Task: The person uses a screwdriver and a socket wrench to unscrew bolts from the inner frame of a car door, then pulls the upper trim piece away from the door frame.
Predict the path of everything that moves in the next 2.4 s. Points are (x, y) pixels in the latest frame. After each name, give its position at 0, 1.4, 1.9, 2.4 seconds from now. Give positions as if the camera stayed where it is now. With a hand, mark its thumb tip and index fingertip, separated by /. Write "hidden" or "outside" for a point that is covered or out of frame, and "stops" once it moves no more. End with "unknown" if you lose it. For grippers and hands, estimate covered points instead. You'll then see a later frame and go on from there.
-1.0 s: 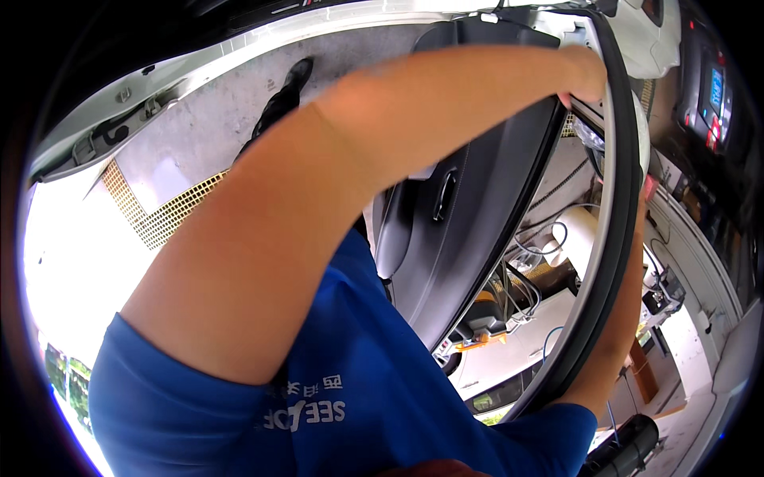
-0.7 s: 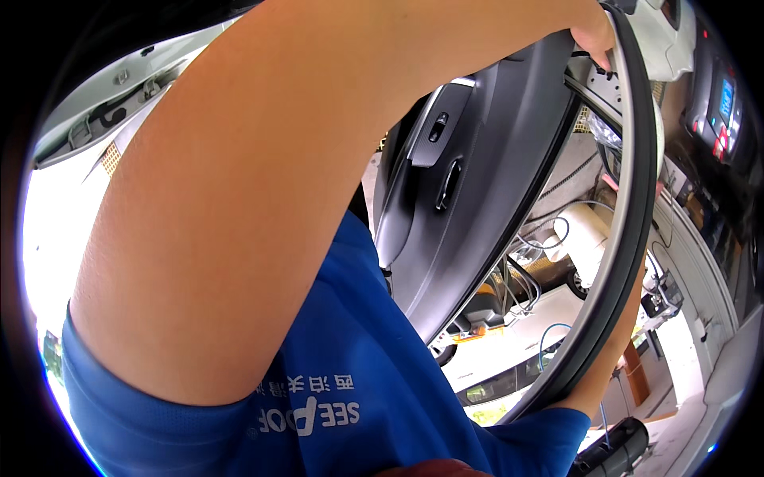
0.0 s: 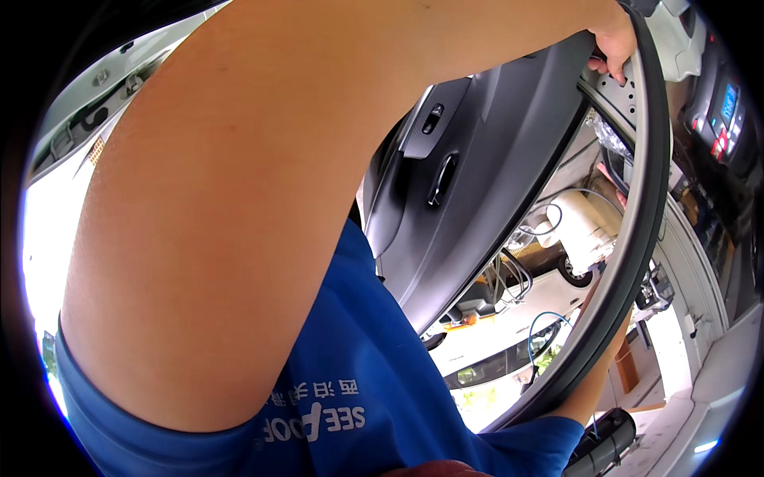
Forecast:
white car side mirror with black base and plastic wrap: (623, 145) (619, 128) (626, 140) (633, 141)
left hand: (609, 77)/(596, 64) (638, 73)/(648, 92) (641, 80)/(642, 83) (645, 76)/(646, 81)
right hand: (624, 200)/(638, 185) (606, 178)/(623, 160) (627, 187)/(640, 171) (637, 193)/(650, 175)

